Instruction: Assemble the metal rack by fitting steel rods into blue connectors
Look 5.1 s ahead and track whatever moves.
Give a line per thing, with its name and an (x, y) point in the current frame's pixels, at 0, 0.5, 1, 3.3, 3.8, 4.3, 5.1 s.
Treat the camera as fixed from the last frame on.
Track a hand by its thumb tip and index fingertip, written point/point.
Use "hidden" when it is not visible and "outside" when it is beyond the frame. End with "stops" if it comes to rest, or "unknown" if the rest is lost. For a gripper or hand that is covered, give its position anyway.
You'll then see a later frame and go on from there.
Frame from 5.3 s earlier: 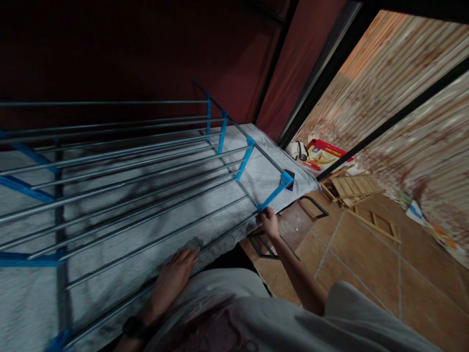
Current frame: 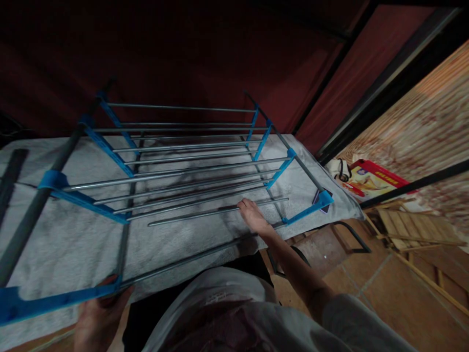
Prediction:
steel rod: (224, 210) (236, 207) (236, 207) (236, 207) (236, 207) (236, 207) (226, 223)
right hand: (240, 210)/(238, 209) (268, 226)/(264, 220) (265, 243)/(262, 234) (290, 228)/(290, 217) (288, 230)/(290, 222) unknown

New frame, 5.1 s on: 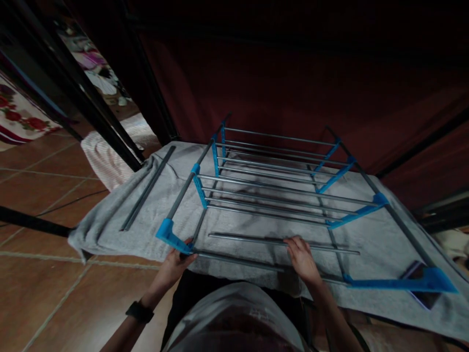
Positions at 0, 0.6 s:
steel rod: (281, 242) (272, 249)
left hand: (195, 254)/(192, 242) (174, 254)/(179, 235)

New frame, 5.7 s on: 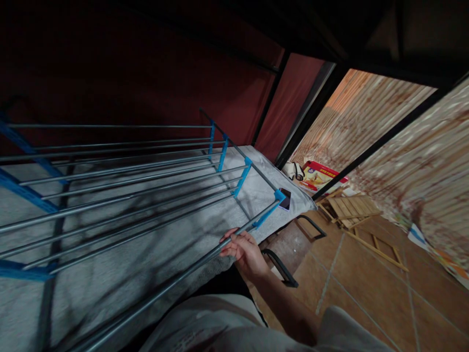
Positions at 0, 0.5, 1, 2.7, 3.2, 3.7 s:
metal rack with blue connectors: (150, 191) (150, 191) (144, 208) stops
right hand: (231, 235)/(226, 237) (229, 241)/(218, 241) (223, 243)/(215, 242) unknown

